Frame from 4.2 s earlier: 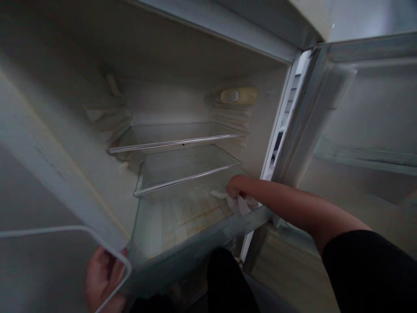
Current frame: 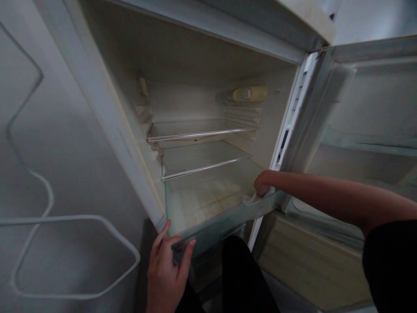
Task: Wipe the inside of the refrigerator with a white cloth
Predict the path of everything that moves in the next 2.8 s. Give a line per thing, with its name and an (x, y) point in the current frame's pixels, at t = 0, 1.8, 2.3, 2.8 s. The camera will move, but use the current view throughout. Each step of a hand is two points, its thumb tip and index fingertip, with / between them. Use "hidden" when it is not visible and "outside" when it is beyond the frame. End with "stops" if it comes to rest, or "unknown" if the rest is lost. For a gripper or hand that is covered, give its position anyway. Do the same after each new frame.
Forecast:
white cloth: (255, 197) (178, 216) (249, 198) hidden
right hand: (266, 200)/(266, 198) (174, 226)/(180, 230) (252, 202)/(259, 210) unknown

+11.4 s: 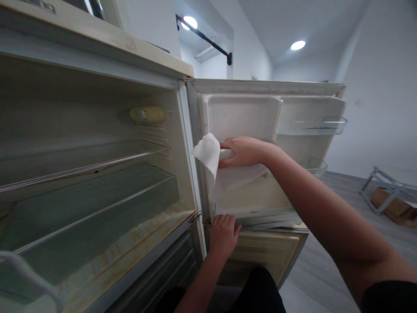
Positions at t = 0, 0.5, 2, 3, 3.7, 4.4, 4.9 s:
white cloth: (225, 165) hidden (221, 170) (263, 85) (242, 127) (214, 133) (238, 140)

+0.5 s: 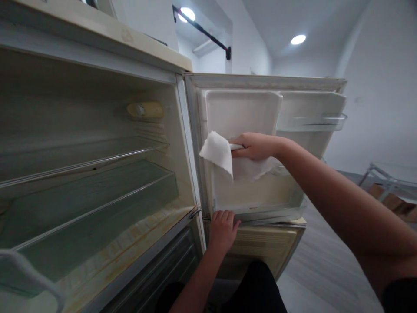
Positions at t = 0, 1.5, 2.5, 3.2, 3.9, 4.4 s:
white cloth: hidden (221, 167) (263, 80) (242, 123) (214, 130) (237, 137)

